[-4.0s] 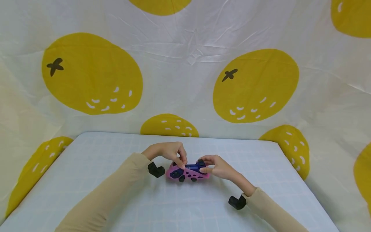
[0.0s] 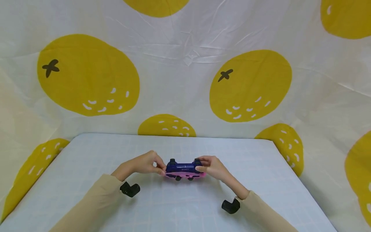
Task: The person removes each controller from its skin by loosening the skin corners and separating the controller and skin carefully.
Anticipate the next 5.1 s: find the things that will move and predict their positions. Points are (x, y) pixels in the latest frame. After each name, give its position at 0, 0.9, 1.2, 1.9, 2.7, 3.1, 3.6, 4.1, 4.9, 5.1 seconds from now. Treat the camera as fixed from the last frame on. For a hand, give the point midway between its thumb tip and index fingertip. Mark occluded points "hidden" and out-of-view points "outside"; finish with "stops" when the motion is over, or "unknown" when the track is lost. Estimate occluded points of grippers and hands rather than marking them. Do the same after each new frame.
dark blue game controller: (184, 168) (184, 169) (184, 168) (184, 164) (185, 163) (185, 163) (184, 161) (183, 160) stops
pink silicone controller skin: (184, 175) (184, 177) (185, 175) (184, 171) (184, 171) (184, 170) (184, 169) stops
left hand: (163, 177) (162, 181) (163, 178) (166, 171) (169, 158) (172, 159) (172, 160) (171, 159) (171, 159) (173, 162)

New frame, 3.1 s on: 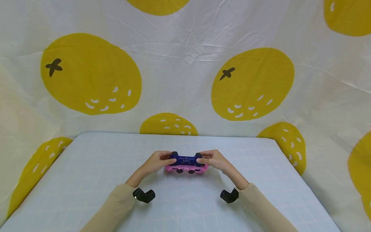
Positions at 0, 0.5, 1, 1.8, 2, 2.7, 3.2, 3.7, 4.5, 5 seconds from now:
right hand: (197, 158) (197, 157) (201, 158) (195, 167) (195, 166) (195, 166) (196, 168) (194, 168) (195, 174) (201, 170)

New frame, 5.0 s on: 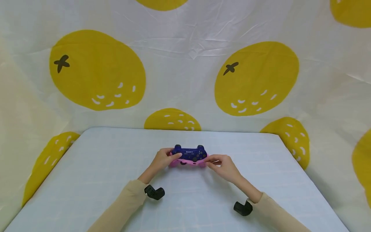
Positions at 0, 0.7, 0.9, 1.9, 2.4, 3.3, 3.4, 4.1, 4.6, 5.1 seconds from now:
right hand: (204, 164) (208, 158) (208, 158) (208, 160) (207, 161) (207, 167) stops

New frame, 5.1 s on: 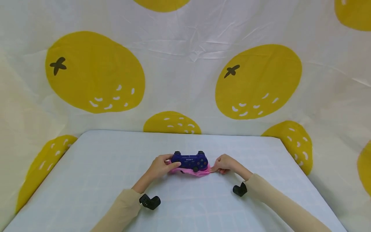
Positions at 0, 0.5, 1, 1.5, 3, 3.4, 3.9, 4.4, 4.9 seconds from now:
left hand: (177, 162) (177, 161) (178, 161) (176, 162) (169, 166) (168, 165) (168, 166) (168, 168) (167, 170)

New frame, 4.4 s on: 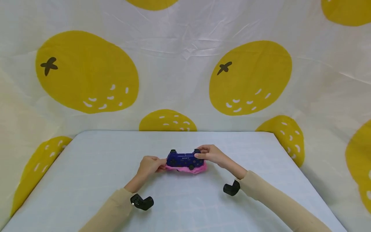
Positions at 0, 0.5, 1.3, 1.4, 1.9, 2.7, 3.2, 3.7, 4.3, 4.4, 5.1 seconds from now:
left hand: (164, 165) (163, 167) (163, 170) (163, 170) (163, 170) (173, 170) (176, 171) (176, 170) (176, 174) (174, 172) (164, 164)

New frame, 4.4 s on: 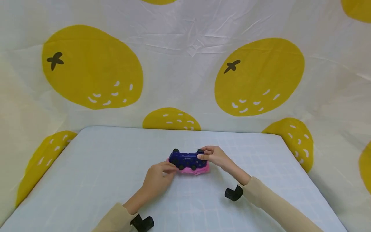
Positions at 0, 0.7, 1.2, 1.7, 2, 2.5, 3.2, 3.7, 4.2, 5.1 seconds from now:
pink silicone controller skin: (189, 171) (188, 171) (188, 171) (188, 170) (187, 171) (187, 171) (187, 171) (187, 170) (187, 167) (188, 163)
left hand: (175, 172) (166, 163) (166, 164) (166, 164) (166, 164) (166, 165) (164, 168) (163, 169) (165, 164) (167, 163)

